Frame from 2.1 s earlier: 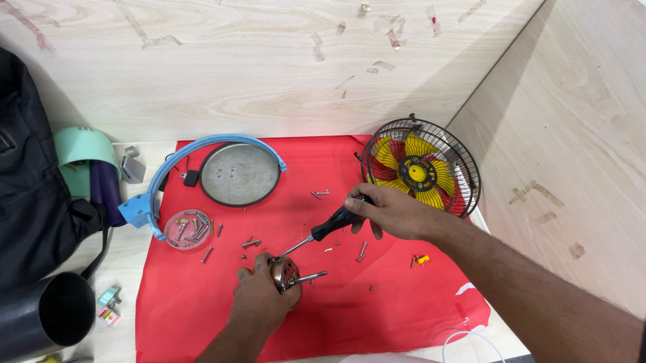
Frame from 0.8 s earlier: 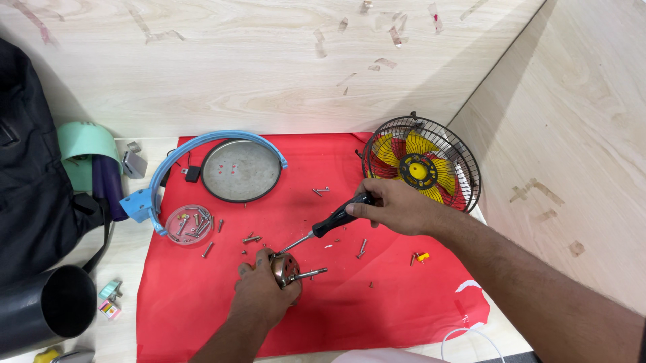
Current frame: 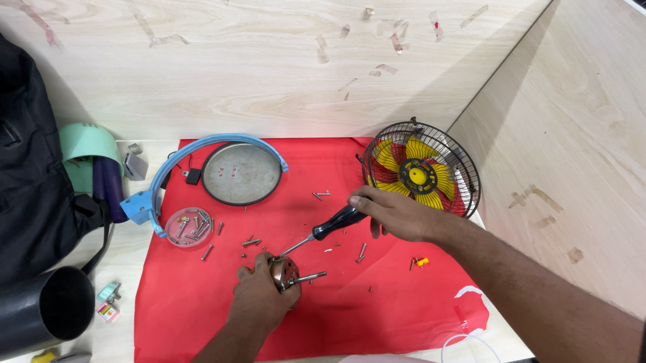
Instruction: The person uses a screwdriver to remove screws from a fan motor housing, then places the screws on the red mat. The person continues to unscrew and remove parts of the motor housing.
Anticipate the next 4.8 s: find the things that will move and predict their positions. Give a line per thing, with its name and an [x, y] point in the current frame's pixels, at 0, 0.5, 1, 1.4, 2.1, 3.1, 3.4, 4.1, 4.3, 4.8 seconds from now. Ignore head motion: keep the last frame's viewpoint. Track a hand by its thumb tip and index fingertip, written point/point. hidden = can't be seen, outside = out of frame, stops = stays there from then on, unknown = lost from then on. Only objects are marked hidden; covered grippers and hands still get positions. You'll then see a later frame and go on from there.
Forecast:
right hand: [353, 199]/[351, 208] [364, 195]/[338, 183] [368, 186]/[340, 185] [364, 190]/[339, 197] [355, 190]/[343, 195] [346, 205]/[351, 217] [357, 221]/[353, 207] [352, 203]/[341, 201] [355, 212]/[342, 196] [348, 200]/[359, 208]

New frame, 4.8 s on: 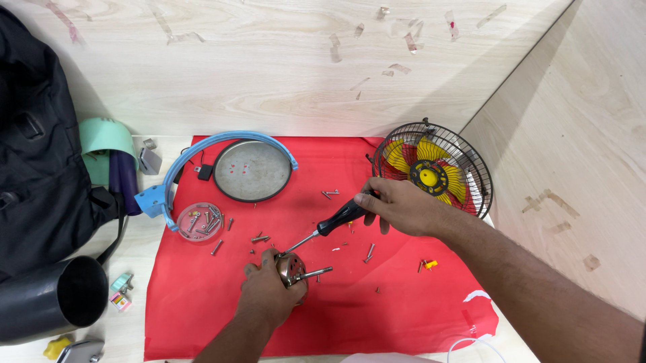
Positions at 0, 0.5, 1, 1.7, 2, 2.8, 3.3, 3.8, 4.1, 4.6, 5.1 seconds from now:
right hand: [358, 199]/[369, 207] [356, 192]/[355, 196] [364, 195]/[363, 207] [361, 186]/[355, 200] [361, 201]/[347, 186] [359, 209]/[353, 192] [355, 201]/[352, 189] [366, 190]/[344, 184] [356, 186]/[342, 188] [363, 183]/[343, 179] [357, 182]/[349, 195]

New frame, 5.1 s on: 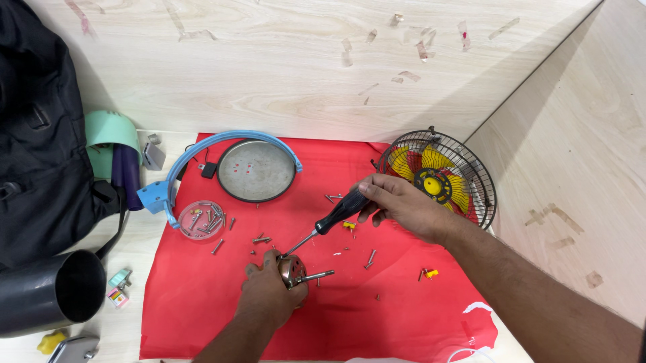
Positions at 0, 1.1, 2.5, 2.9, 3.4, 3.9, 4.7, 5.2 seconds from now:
right hand: [363, 185]/[353, 198] [375, 192]/[353, 173] [363, 187]/[358, 202] [364, 202]/[355, 191] [365, 205]/[364, 205] [366, 212]/[356, 203] [366, 207]/[359, 205] [372, 200]/[356, 182]

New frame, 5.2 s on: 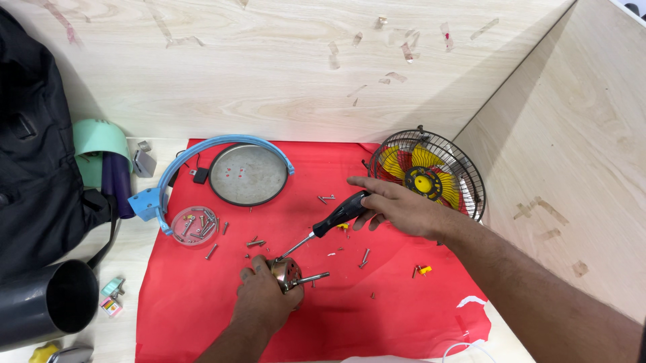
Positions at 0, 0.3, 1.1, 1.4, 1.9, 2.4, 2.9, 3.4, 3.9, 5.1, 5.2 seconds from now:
metal fan motor with shaft: [287, 274] [287, 274] [287, 275] [286, 274] [287, 274] [287, 273] [289, 275] [285, 274] [286, 276] [282, 255] [283, 254]
left hand: [301, 292]/[262, 266] [301, 292]/[262, 266] [300, 292]/[263, 266] [300, 292]/[263, 264] [299, 291]/[271, 255] [299, 290]/[270, 257] [299, 292]/[272, 258] [295, 297]/[273, 258] [294, 294]/[274, 258] [287, 271]/[273, 240] [286, 269]/[272, 239]
right hand: [364, 200]/[348, 183] [358, 192]/[347, 195] [355, 197]/[350, 196] [360, 216]/[352, 199] [359, 215]/[353, 200] [361, 208]/[351, 204] [357, 208]/[358, 210] [358, 222]/[357, 210] [352, 216]/[360, 219] [361, 206]/[363, 206] [362, 211]/[360, 202]

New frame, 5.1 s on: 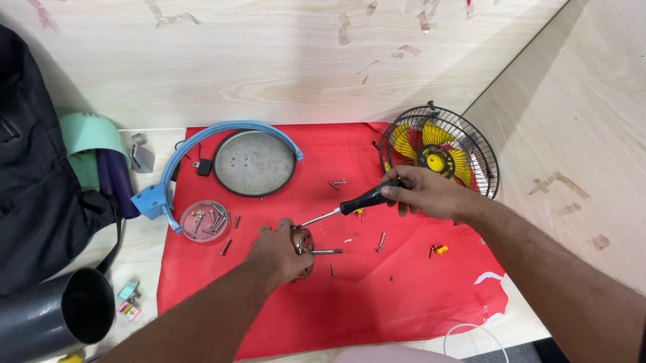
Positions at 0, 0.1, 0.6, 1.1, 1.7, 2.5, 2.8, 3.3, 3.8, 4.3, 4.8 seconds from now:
black-handled screwdriver: [353, 205] [352, 203] [354, 201] [351, 199] [351, 210] [347, 223] [346, 222] stops
metal fan motor with shaft: [301, 246] [301, 245] [303, 246] [302, 246] [304, 261] [302, 272] stops
left hand: [308, 262]/[290, 231] [306, 261]/[288, 231] [309, 262]/[291, 234] [309, 262]/[289, 233] [312, 279]/[289, 245] [312, 290]/[284, 256] [312, 289]/[283, 254] [312, 290]/[283, 256] [312, 288]/[277, 260] stops
right hand: [383, 192]/[383, 192] [384, 198]/[379, 188] [387, 186]/[374, 178] [395, 174]/[373, 172] [392, 185]/[372, 182] [385, 202]/[367, 196] [386, 205]/[366, 194] [393, 186]/[367, 179] [387, 186]/[369, 189] [376, 214]/[358, 195] [376, 188]/[361, 179]

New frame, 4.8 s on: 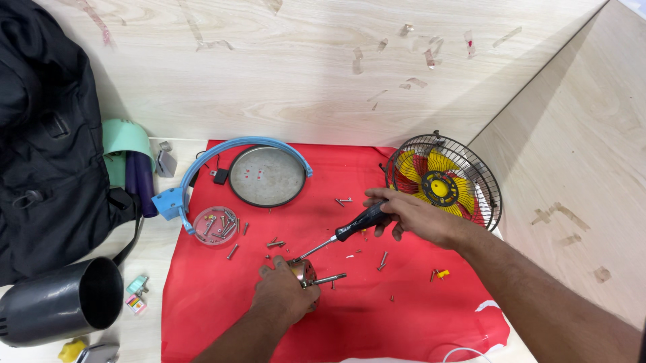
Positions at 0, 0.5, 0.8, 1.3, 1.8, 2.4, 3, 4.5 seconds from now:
right hand: [382, 202]/[368, 194] [388, 199]/[365, 198] [386, 208]/[364, 199] [382, 205]/[367, 196] [380, 201]/[361, 193] [377, 200]/[359, 191] [378, 197]/[358, 190] [373, 195]/[372, 213]

